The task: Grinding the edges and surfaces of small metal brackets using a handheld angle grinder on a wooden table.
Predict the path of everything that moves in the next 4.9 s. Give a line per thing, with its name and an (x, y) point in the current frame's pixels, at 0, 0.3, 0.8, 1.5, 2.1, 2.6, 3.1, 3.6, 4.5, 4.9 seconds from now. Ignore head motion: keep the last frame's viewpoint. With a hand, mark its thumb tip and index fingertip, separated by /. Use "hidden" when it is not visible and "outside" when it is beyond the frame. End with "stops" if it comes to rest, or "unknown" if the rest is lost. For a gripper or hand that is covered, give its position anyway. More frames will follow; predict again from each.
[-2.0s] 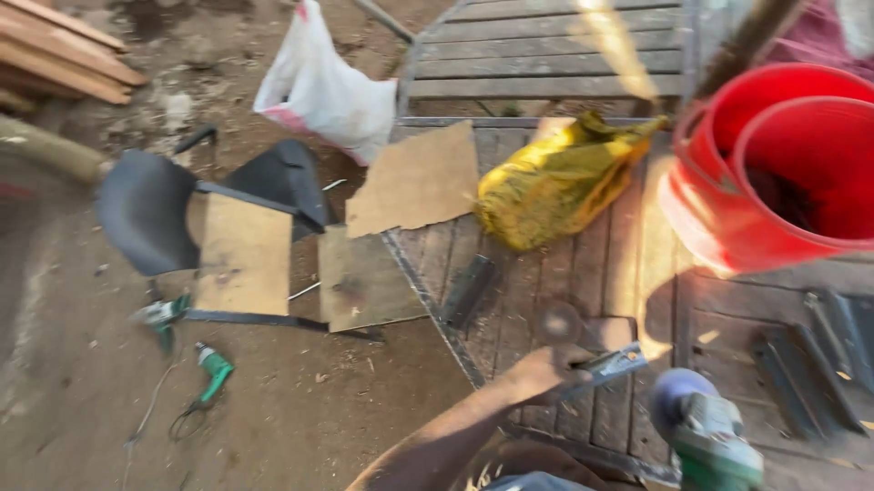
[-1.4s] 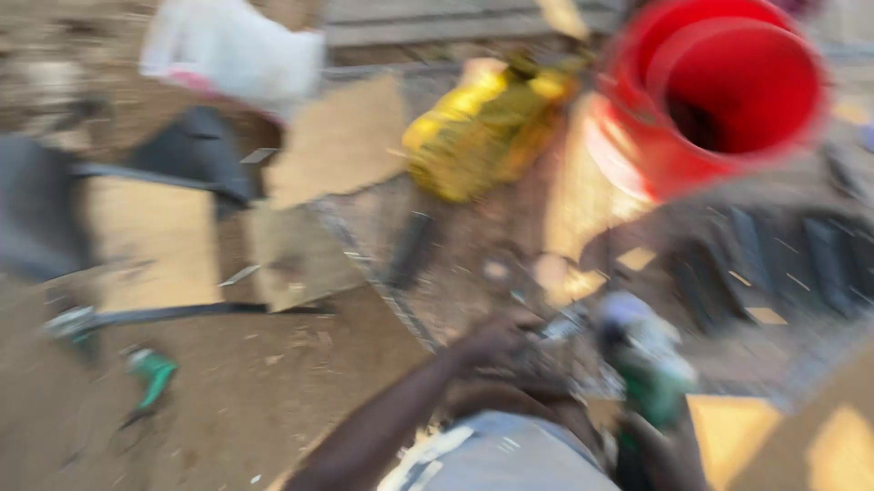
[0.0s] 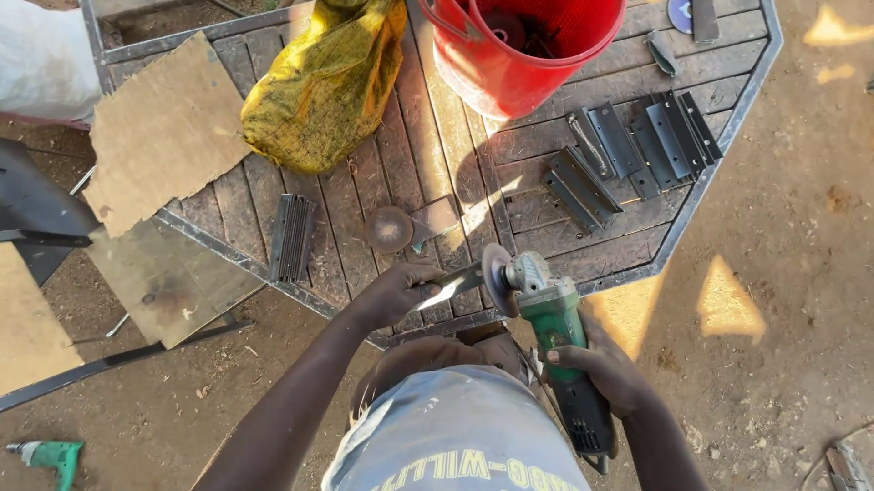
green angle grinder: (557, 331) (562, 333) (548, 336) (571, 331) (573, 321) (580, 313) (579, 315) (576, 314) (570, 303) (576, 301)
dark metal angle bracket with holes: (449, 288) (452, 287) (445, 291) (458, 263) (432, 236) (474, 238) (497, 243) (493, 258) (480, 292) (470, 283)
left hand: (441, 290)/(453, 282) (434, 293)/(447, 279) (432, 291)/(444, 283) (443, 265)/(454, 261) (412, 217)/(415, 236) (471, 226)/(458, 238) (499, 238)/(481, 244) (489, 239)/(480, 253) (477, 257)/(470, 274) (455, 251)/(458, 261)
right hand: (553, 355)/(549, 321) (558, 356)/(550, 326) (542, 369)/(543, 319) (570, 356)/(557, 320) (572, 349)/(562, 321) (591, 332)/(559, 315) (592, 332)/(558, 309) (580, 334)/(553, 315) (552, 332)/(574, 298) (547, 327)/(585, 284)

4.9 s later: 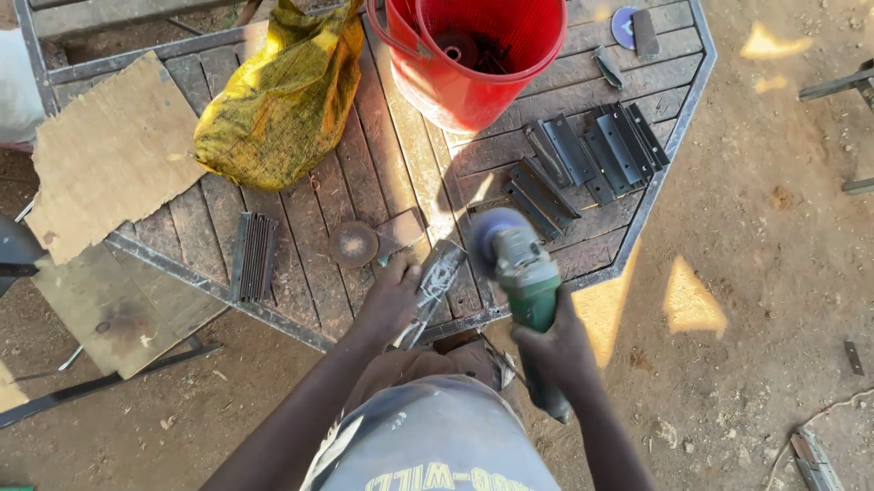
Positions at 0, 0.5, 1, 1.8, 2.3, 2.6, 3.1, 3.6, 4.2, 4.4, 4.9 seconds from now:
green angle grinder: (533, 303) (556, 327) (568, 335) (554, 342) stops
dark metal angle bracket with holes: (430, 291) (378, 248) (405, 280) (384, 268) (387, 283) (383, 291) (390, 299) (392, 284) (362, 245) (350, 238) (349, 284)
left hand: (414, 259)/(418, 270) (351, 216)/(405, 214) (400, 261)/(424, 267) (362, 220)/(404, 253) (369, 233)/(407, 246) (363, 226)/(394, 265) (352, 227)/(389, 252) (325, 221)/(400, 242) (238, 199)/(341, 208) (180, 183)/(307, 183) outside/(254, 128)
right hand: (505, 330)/(541, 286) (536, 343)/(558, 326) (547, 349)/(567, 333) (533, 357)/(553, 342) (534, 359)/(553, 346) (534, 361)/(552, 348) (534, 365)/(553, 351) (535, 365)/(553, 351) (531, 363)/(549, 348) (529, 359)/(548, 346) (518, 346)/(536, 318)

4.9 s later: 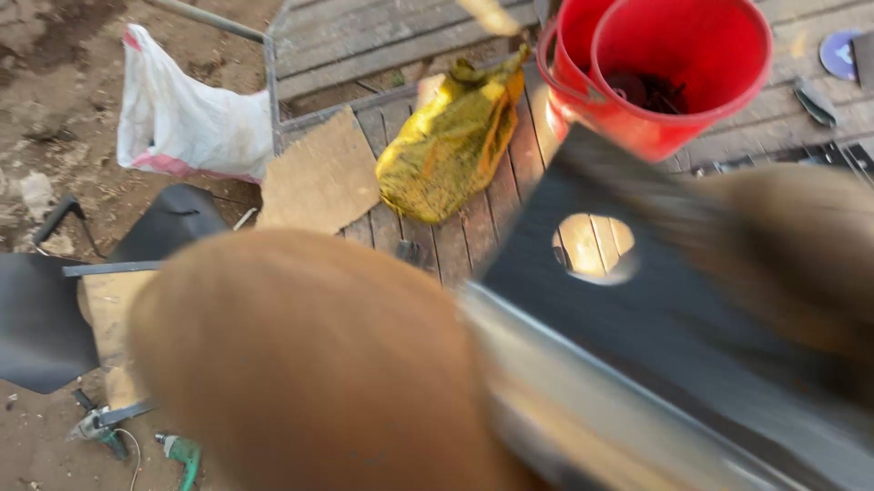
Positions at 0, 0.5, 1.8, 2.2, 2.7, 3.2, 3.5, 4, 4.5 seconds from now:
green angle grinder: (745, 436) (755, 440) (687, 383) (716, 395) (693, 407) (697, 420) (714, 415) (827, 397) outside
dark metal angle bracket with holes: (683, 341) (551, 243) (548, 261) (535, 257) (539, 288) (537, 292) (545, 291) (673, 237) (779, 222)
left hand: (377, 184)/(616, 192) (486, 185)/(534, 183) (477, 197)/(518, 216) (513, 210)/(505, 215) (522, 232)/(503, 243) (526, 236)/(506, 241) (525, 237)/(508, 243) (638, 185)/(622, 193) (772, 166)/(711, 161)
right hand: (685, 424)/(709, 394) (722, 454)/(748, 440) (658, 406)/(700, 380) (683, 415)/(717, 398) (668, 437)/(700, 396) (670, 451)/(700, 400) (685, 446)/(714, 411) (841, 429)/(772, 381) outside

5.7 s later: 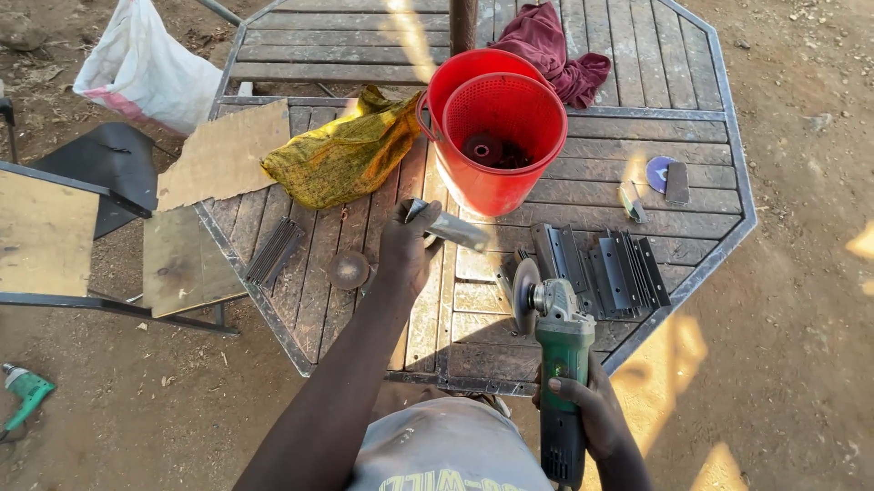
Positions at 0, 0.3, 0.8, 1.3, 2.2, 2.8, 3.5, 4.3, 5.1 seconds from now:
green angle grinder: (564, 363) (569, 369) (540, 378) (535, 375) (541, 380) (524, 383) (552, 388) (545, 376) (537, 383)
dark metal angle bracket with holes: (448, 228) (410, 218) (420, 277) (426, 289) (434, 285) (431, 290) (426, 289) (464, 262) (453, 258)
left hand: (438, 209)/(428, 207) (427, 223)/(416, 216) (407, 235)/(403, 234) (390, 222)/(405, 237) (401, 218)/(418, 229) (399, 221)/(411, 241) (388, 238)/(396, 250) (438, 205)/(438, 223) (416, 207)/(422, 222)
right hand: (552, 383)/(552, 353) (555, 392)/(557, 359) (521, 400)/(538, 365) (518, 400)/(541, 366) (524, 408)/(541, 365) (509, 412)/(530, 359) (529, 405)/(550, 376) (528, 399)/(541, 357) (519, 407)/(533, 359)

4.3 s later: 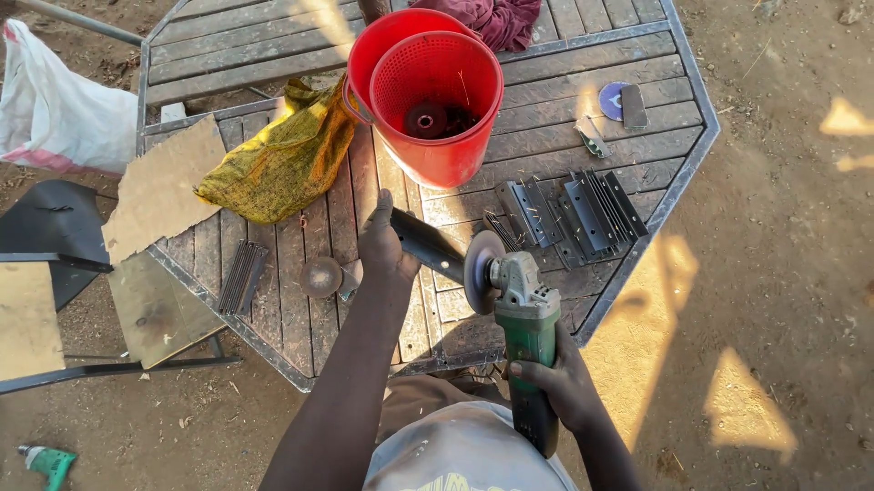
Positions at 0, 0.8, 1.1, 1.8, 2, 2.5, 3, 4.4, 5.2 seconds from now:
green angle grinder: (529, 341) (522, 350) (531, 345) (545, 356) (554, 355) (554, 347) (534, 349) (544, 350) (436, 312)
dark metal angle bracket with holes: (426, 244) (415, 242) (424, 240) (410, 236) (419, 235) (444, 228) (437, 233) (394, 281) (192, 276)
left hand: (383, 192)/(390, 210) (362, 199)/(374, 213) (376, 190)/(388, 202) (368, 206)/(361, 200) (386, 200)/(366, 185) (400, 190)/(386, 177) (405, 201)/(401, 208) (360, 245)/(363, 266) (178, 290)/(183, 286)
right hand: (515, 369)/(522, 321) (507, 379)/(514, 326) (515, 373)/(527, 315) (527, 380)/(541, 334) (532, 379)/(548, 329) (536, 372)/(547, 328) (519, 378)/(528, 327) (521, 371)/(538, 341) (409, 328)/(446, 298)

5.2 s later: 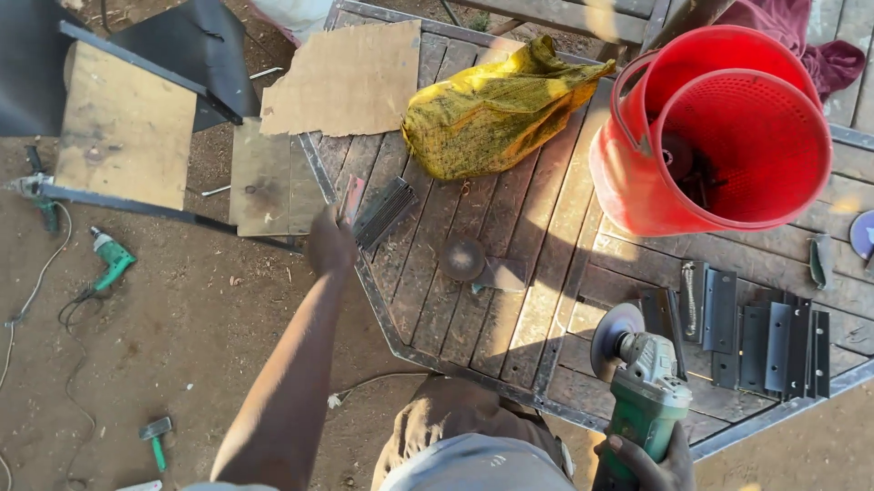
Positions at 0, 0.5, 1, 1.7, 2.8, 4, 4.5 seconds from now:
green angle grinder: (642, 423) (637, 427) outside outside outside outside outside
dark metal angle bracket with holes: (351, 202) (388, 209) (386, 218) stops
dark metal angle bracket with holes: (651, 314) (651, 314) (651, 314) (640, 328) (669, 373) (628, 366) (633, 364)
left hand: (343, 218)/(346, 214) (379, 203)/(382, 204) (599, 298)/(590, 307) (632, 325)/(629, 328) (713, 356)/(676, 325) (656, 349)/(639, 326) (656, 339)/(648, 337)
right hand: (612, 429)/(649, 405) (605, 425)/(635, 424) outside outside outside outside outside

